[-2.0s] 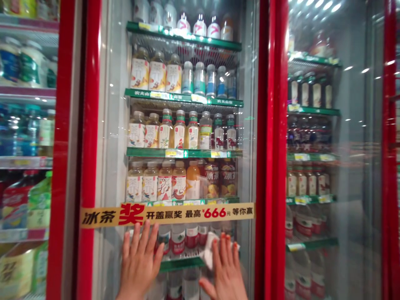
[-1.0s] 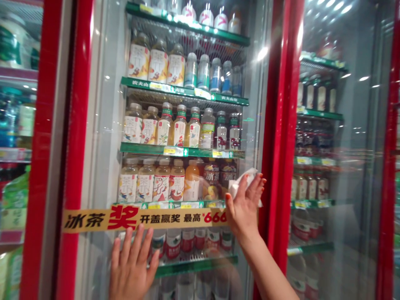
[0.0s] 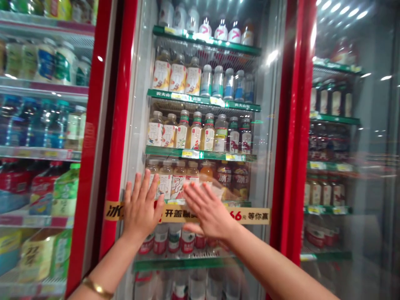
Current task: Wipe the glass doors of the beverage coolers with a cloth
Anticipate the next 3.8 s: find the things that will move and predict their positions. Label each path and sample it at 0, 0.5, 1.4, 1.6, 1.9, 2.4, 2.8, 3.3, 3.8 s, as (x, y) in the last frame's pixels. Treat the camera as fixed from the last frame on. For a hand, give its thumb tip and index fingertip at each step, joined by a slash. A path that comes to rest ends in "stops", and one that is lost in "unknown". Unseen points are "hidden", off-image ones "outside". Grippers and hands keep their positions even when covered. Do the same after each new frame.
white wiping cloth: (208, 197) (238, 199) (237, 174) (226, 166) (212, 151) (189, 129) (171, 129) (169, 127) (232, 240)
left hand: (163, 196)/(158, 175) (165, 196)/(158, 176) (163, 198)/(158, 177) (160, 198)/(148, 177) (158, 199)/(145, 178) (155, 204)/(133, 184) (156, 213)/(133, 192) (153, 211)/(134, 191) (161, 210)/(161, 194)
right hand: (193, 213)/(196, 181) (220, 211)/(224, 184) (215, 188)/(222, 163) (208, 181)/(220, 157) (184, 172)/(189, 145) (159, 142)/(165, 117) (141, 147)/(146, 122) (137, 140)/(141, 118) (214, 246)/(228, 228)

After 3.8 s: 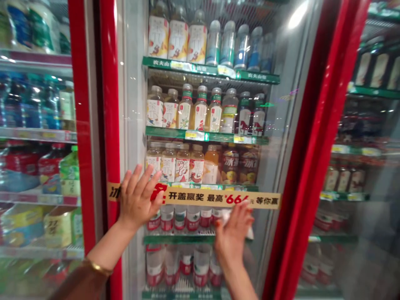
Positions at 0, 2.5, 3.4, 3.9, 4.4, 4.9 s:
white wiping cloth: (238, 223) hidden (195, 250) (201, 242) (214, 228) (228, 222)
left hand: (163, 193)/(161, 177) (171, 236)/(168, 223) (155, 254)/(143, 244) (155, 255)/(144, 245) (155, 255)/(144, 246) (151, 251)/(144, 240)

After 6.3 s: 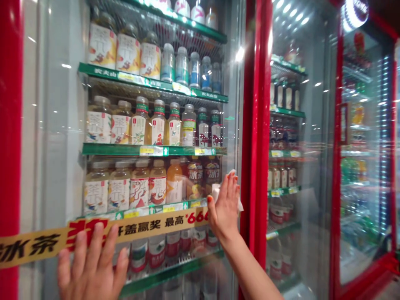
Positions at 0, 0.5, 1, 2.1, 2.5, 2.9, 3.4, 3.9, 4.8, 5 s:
white wiping cloth: (227, 196) (214, 186) (185, 213) (161, 155) (107, 168) (94, 186) (158, 231) (194, 290) (151, 299) (197, 297)
right hand: (206, 204)/(222, 183) (191, 205)/(207, 177) (171, 237)/(176, 200) (140, 183)/(131, 154) (74, 198)/(51, 168) (73, 210)/(43, 196) (163, 239)/(141, 227) outside/(176, 286) outside/(147, 275) outside/(188, 275)

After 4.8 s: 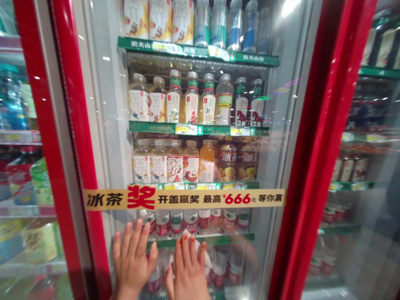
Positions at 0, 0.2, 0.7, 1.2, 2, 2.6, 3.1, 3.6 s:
white wiping cloth: (191, 257) (231, 267) (214, 269) (205, 239) (204, 220) (188, 228) (167, 244) (133, 262)
left hand: (156, 240)/(148, 227) (155, 240)/(148, 228) (154, 240)/(147, 227) (153, 240)/(147, 227) (153, 240)/(147, 228) (148, 243)/(146, 229) (167, 241)/(163, 221) (150, 254)/(131, 244)
right hand: (183, 261)/(187, 239) (213, 268)/(222, 247) (190, 288)/(211, 251) (191, 240)/(206, 216) (189, 229)/(210, 200) (173, 232)/(178, 206) (226, 241)/(219, 220) (239, 228)/(244, 215)

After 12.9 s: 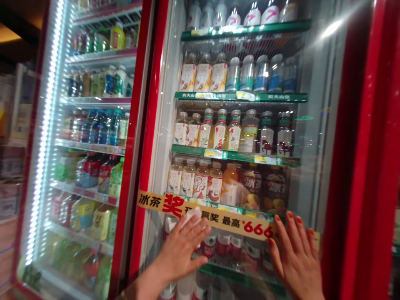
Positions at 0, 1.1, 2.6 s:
white wiping cloth: (193, 220) (163, 182) (239, 201)
left hand: (199, 240)/(201, 215) (194, 203)/(181, 180) (260, 240)/(261, 199)
right hand: (268, 240)/(278, 219) (269, 251)/(277, 233) (275, 217)/(284, 197)

